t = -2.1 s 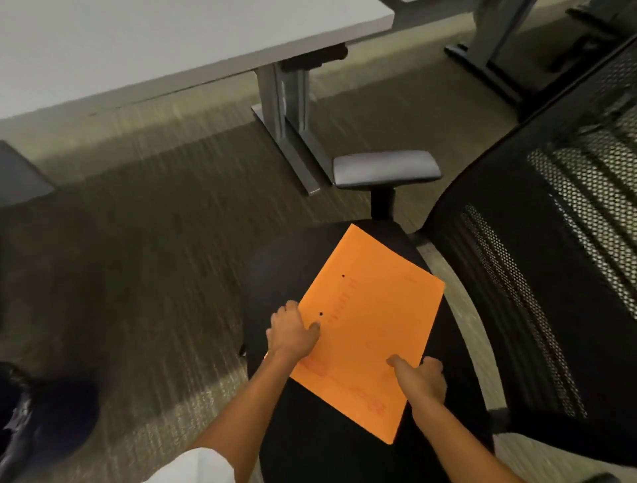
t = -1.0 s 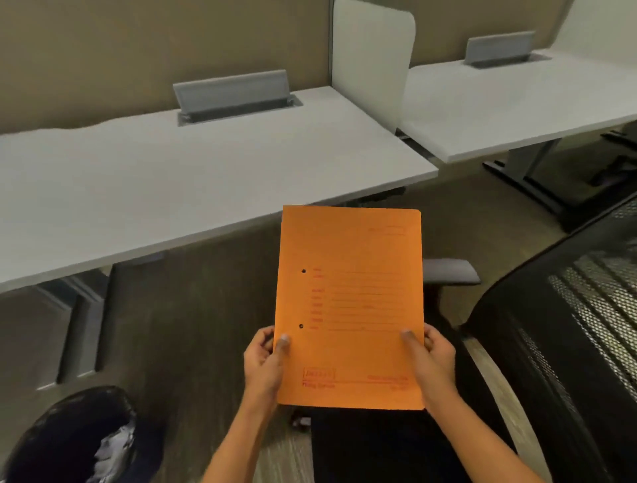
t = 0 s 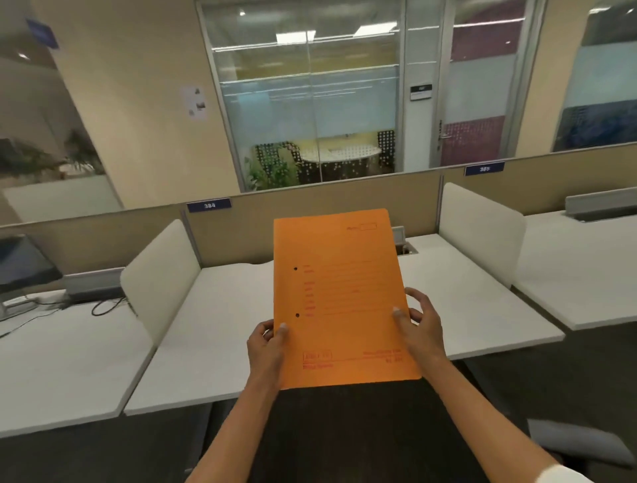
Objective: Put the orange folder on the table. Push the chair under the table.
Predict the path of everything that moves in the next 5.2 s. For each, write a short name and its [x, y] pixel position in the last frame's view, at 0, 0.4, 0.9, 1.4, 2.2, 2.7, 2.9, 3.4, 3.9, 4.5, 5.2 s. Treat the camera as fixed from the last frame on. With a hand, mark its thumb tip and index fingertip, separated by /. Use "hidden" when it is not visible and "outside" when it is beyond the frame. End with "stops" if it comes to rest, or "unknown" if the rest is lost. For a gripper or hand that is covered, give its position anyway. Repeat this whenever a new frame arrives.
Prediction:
orange folder: [340, 297] [308, 280] [307, 275] [298, 255] [299, 276] [300, 277] [299, 275] stops
left hand: [285, 319]/[280, 320] [250, 300]/[247, 302] [263, 287]/[260, 288] [262, 264]/[260, 265] [273, 276]/[268, 273] [277, 277]/[272, 274] [283, 278]/[273, 274] [292, 286]/[280, 278] [293, 285]/[280, 277] [296, 280]/[288, 276] [335, 287]/[326, 278]
right hand: [395, 304]/[405, 288] [360, 277]/[368, 265] [348, 268]/[356, 259] [329, 249]/[336, 242] [319, 270]/[323, 263] [318, 275]/[319, 268] [314, 275]/[317, 266] [308, 280]/[313, 272] [308, 281]/[314, 272] [311, 278]/[317, 268] [355, 296]/[363, 282]

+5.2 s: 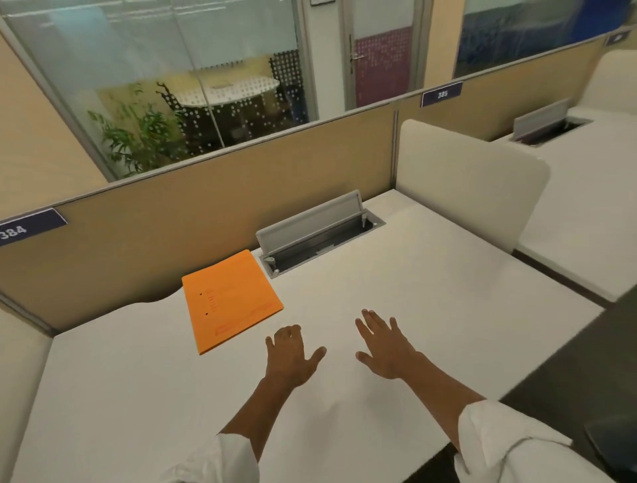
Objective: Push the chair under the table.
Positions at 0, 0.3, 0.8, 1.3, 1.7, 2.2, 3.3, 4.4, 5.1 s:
black mesh-back office chair: [617, 453] [617, 453] [617, 453] [617, 453] outside outside outside outside outside
left hand: [323, 345]/[297, 325] [408, 377]/[363, 339] outside outside unknown
right hand: [357, 349]/[359, 315] [455, 389]/[456, 344] outside outside unknown

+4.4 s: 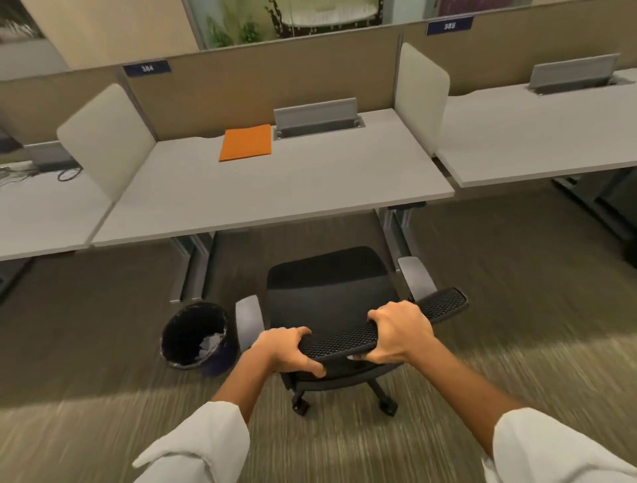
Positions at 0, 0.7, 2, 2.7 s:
black mesh-back office chair: [336, 324] [289, 302] [272, 274] [275, 259]
left hand: [326, 370]/[313, 332] [252, 305]/[239, 299] [224, 239]/[212, 241] [231, 210]/[221, 214]
right hand: [350, 354]/[378, 331] [295, 283]/[325, 283] [258, 224]/[287, 231] [263, 196]/[291, 204]

